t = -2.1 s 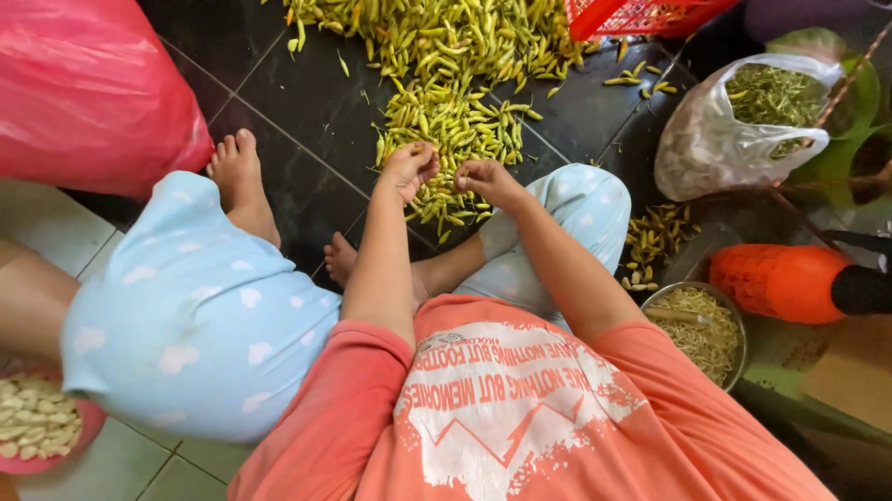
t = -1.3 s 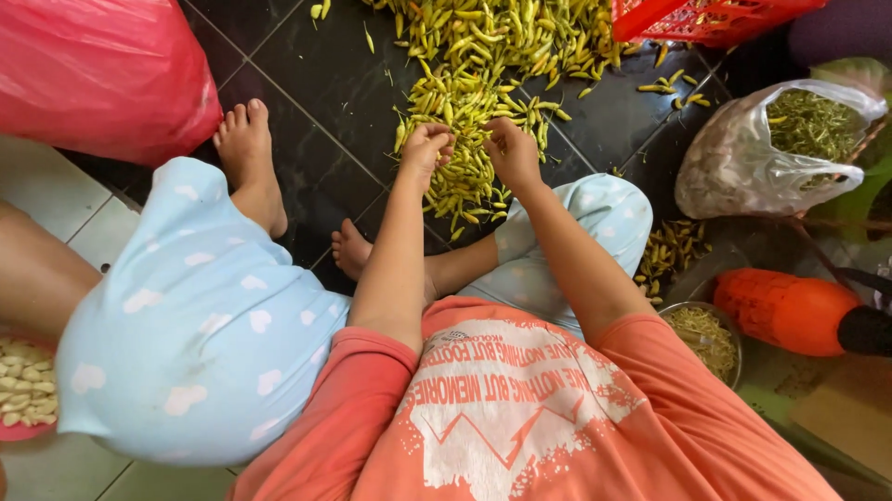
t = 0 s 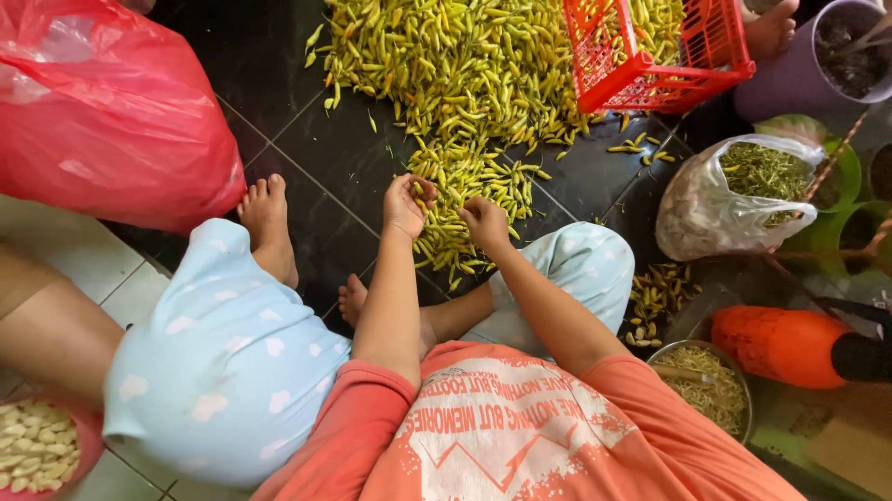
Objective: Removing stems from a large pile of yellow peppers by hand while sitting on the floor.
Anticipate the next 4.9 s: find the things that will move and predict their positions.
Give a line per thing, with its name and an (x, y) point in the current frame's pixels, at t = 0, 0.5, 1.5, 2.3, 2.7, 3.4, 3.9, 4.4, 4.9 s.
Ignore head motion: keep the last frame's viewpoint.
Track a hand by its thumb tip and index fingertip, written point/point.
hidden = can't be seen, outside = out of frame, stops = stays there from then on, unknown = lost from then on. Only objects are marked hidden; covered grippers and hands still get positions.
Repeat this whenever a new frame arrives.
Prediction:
handful of yellow peppers: (420, 196) (449, 196) (448, 200) (443, 194) (433, 194) (425, 210) (430, 205) (423, 196) (424, 201)
left hand: (409, 176)/(420, 181) (464, 191)/(462, 190) (455, 174)/(453, 183) (441, 176)/(450, 178) (442, 185)/(439, 182) (424, 181)/(428, 190) (447, 192)/(444, 191) (412, 164)/(426, 175) (419, 167)/(426, 177)
right hand: (460, 211)/(464, 208) (461, 201)/(463, 201) (478, 191)/(476, 195) (473, 185)/(474, 180) (452, 190)/(455, 198) (446, 196)/(448, 194) (459, 193)/(458, 199) (466, 235)/(470, 219) (468, 230)/(471, 221)

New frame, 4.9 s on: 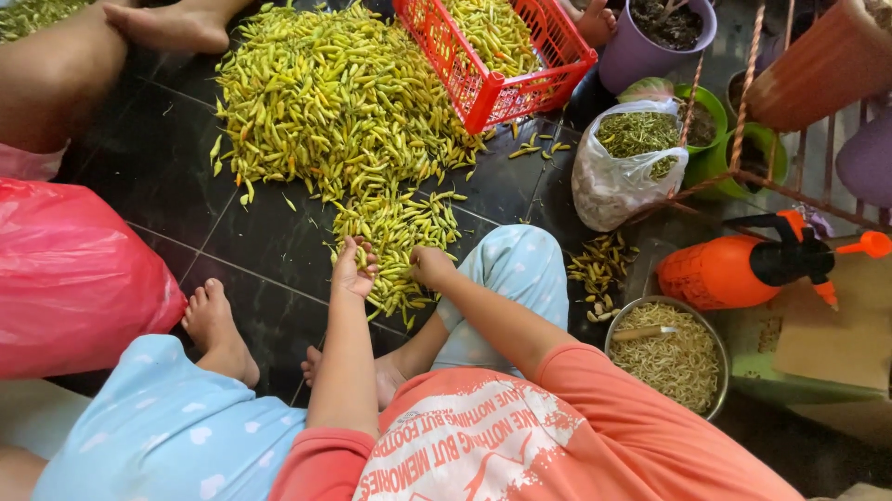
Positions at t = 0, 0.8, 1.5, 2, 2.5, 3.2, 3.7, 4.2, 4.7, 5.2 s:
handful of yellow peppers: (362, 259) (373, 249) (374, 255) (338, 265) (378, 264) (343, 268) (377, 258) (362, 262) (377, 260) (384, 256)
left hand: (346, 230)/(357, 237) (385, 236)/(380, 234) (383, 239)/(379, 239) (325, 247)/(330, 243) (398, 253)/(391, 251) (332, 253)/(334, 248) (380, 240)/(378, 242) (365, 244)/(367, 241) (370, 240)/(371, 239) (397, 252)/(394, 247)
right hand: (413, 271)/(413, 261) (391, 254)/(397, 255) (384, 254)/(388, 251) (396, 287)/(400, 276) (397, 259)/(404, 263) (377, 275)/(373, 272) (370, 239)/(373, 238) (409, 257)/(400, 253) (402, 237)/(404, 235) (402, 237)/(404, 237)

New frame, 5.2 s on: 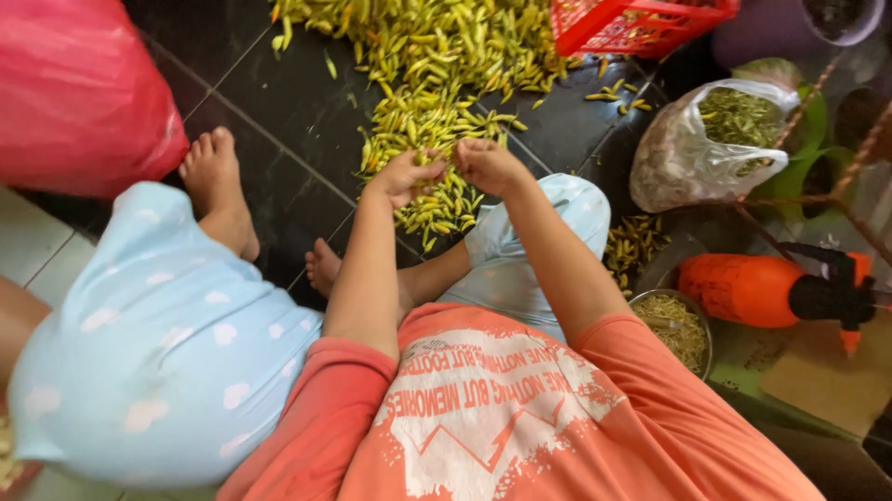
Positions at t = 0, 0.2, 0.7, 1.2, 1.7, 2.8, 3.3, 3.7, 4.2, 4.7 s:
handful of yellow peppers: (426, 164) (400, 183) (403, 186) (419, 179) (401, 184) (400, 178) (419, 188) (429, 195) (443, 176) (424, 177)
left hand: (442, 165)/(439, 158) (413, 158)/(417, 152) (414, 162)/(409, 158) (440, 186)/(429, 172) (415, 164)/(415, 158) (417, 157)/(406, 152) (439, 183)/(430, 175) (447, 178)/(439, 177) (471, 177)/(458, 171) (439, 162)/(438, 151)
right hand: (452, 150)/(455, 150) (451, 176)/(449, 166) (444, 175)/(444, 168) (436, 164)/(440, 175) (458, 183)/(466, 170) (434, 212)/(438, 191) (451, 182)/(448, 179) (452, 183)/(455, 184) (472, 169)/(475, 164) (471, 174)/(468, 167)

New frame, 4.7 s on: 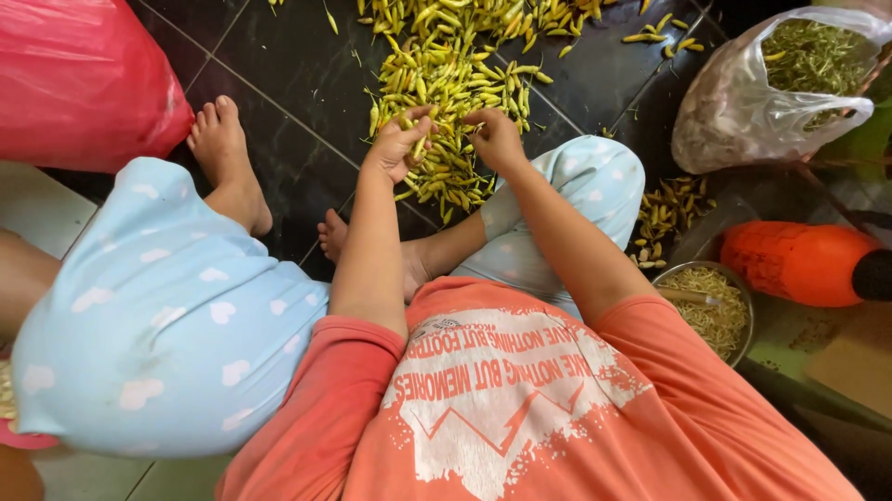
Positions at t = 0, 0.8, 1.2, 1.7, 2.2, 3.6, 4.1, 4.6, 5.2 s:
handful of yellow peppers: (417, 136) (421, 155) (407, 133) (399, 137) (404, 139) (387, 106) (418, 109) (417, 111) (427, 109)
left hand: (431, 119)/(431, 108) (443, 136)/(438, 129) (425, 116)/(420, 114) (400, 118)/(397, 118) (389, 109)/(381, 116) (399, 98)/(396, 94) (429, 112)/(427, 108) (426, 111)/(426, 106) (435, 108)/(433, 100)
right hand: (468, 131)/(464, 124) (439, 132)/(445, 136) (442, 126)/(448, 128) (439, 120)/(444, 132) (471, 100)/(461, 109) (434, 124)/(432, 99) (448, 152)/(459, 130) (443, 141)/(454, 132) (438, 116)/(444, 121)

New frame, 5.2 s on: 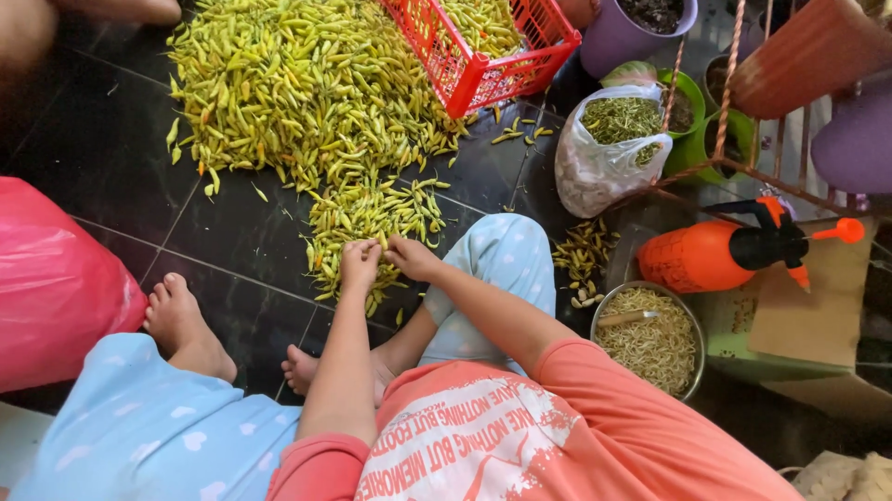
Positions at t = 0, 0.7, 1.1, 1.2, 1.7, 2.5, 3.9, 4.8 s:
handful of yellow peppers: (374, 249) (375, 248) (372, 249) (377, 248) (379, 251) (347, 264) (339, 275) (365, 276)
left hand: (379, 247)/(376, 240) (387, 241)/(378, 237) (384, 236)/(381, 236) (387, 237)/(384, 238) (393, 245)/(386, 244) (358, 260)/(356, 255) (330, 253)/(340, 254) (378, 266)/(375, 265)
right hand: (383, 254)/(390, 256) (389, 245)/(391, 244) (385, 252)/(388, 248) (387, 251)/(389, 251) (399, 249)/(401, 251) (386, 265)/(379, 266) (377, 301)/(376, 290) (376, 264)/(379, 259)

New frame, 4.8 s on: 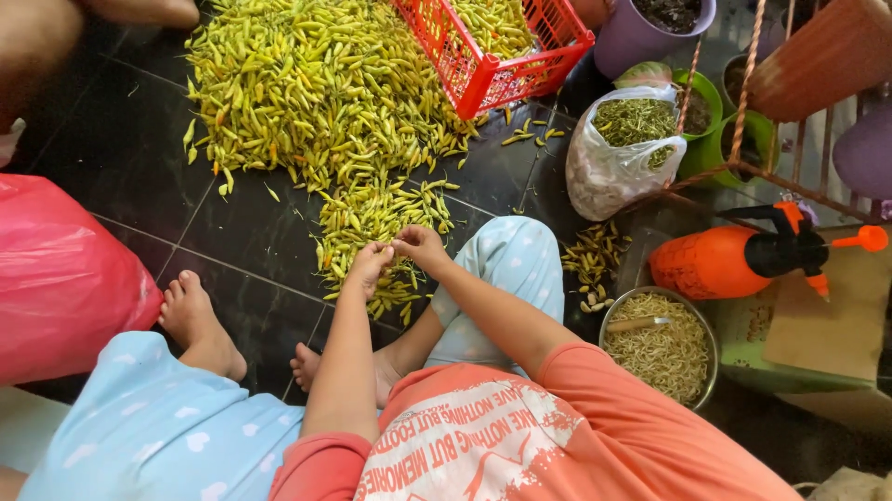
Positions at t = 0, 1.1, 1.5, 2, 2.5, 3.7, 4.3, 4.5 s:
handful of yellow peppers: (382, 256) (374, 259) (363, 238) (362, 246) (382, 244) (378, 252) (376, 262) (371, 267)
left hand: (394, 247)/(392, 246) (385, 245)/(385, 245) (356, 220)/(357, 222) (360, 225)/(358, 226) (391, 229)/(386, 230) (398, 244)/(389, 240) (394, 258)/(392, 249) (375, 247)/(376, 242)
right hand: (393, 244)/(396, 239) (398, 233)/(398, 234) (422, 197)/(423, 189) (415, 229)/(420, 213) (402, 228)/(404, 223) (390, 234)/(393, 234) (393, 226)/(393, 214) (421, 180)/(434, 166)

